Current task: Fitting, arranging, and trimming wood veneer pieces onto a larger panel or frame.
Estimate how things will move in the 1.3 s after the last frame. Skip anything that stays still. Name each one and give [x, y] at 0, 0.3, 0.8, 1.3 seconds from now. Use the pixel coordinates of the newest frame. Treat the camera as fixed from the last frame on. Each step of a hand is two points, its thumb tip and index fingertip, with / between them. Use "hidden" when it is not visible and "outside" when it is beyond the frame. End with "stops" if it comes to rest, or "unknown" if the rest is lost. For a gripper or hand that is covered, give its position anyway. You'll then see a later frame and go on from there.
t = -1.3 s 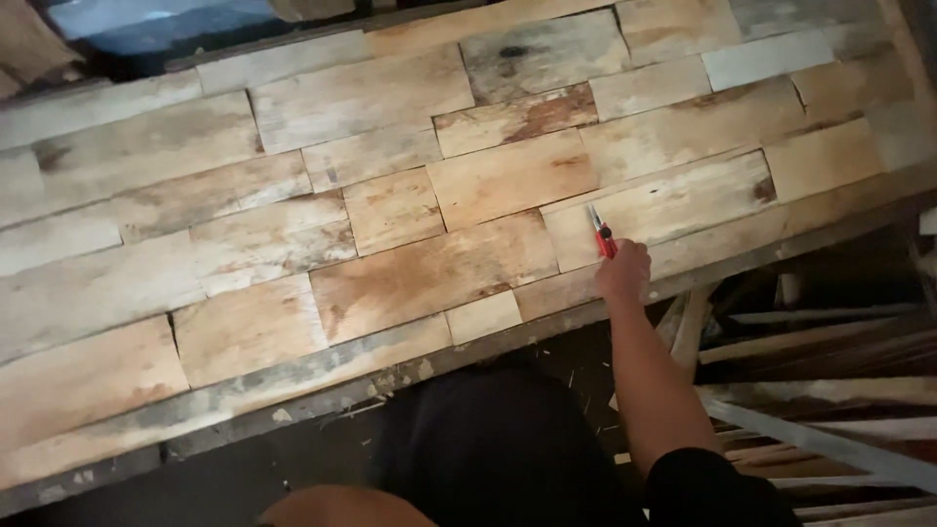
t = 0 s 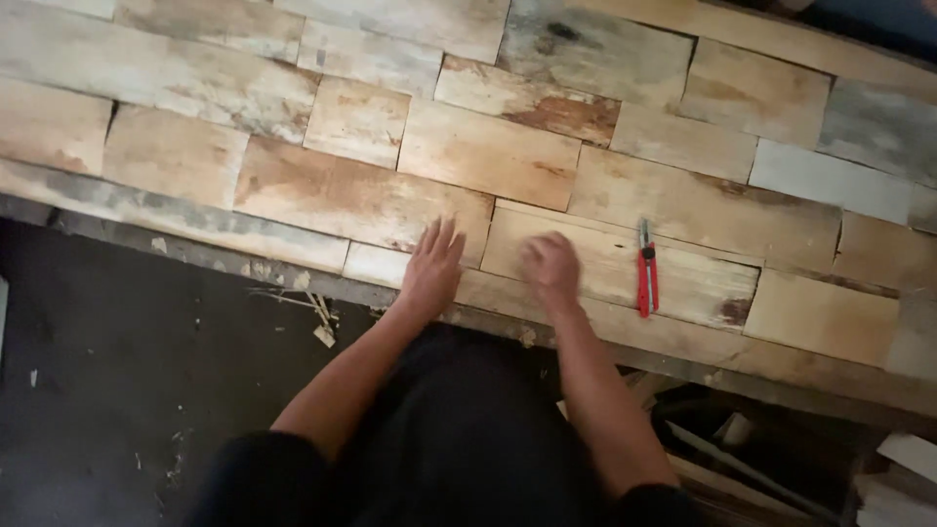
left hand: [460, 266]/[462, 233] [472, 260]/[468, 221] [481, 260]/[478, 220] [478, 267]/[477, 223]
right hand: [525, 250]/[529, 244] [499, 245]/[499, 217] [496, 243]/[519, 202] [496, 249]/[502, 211]

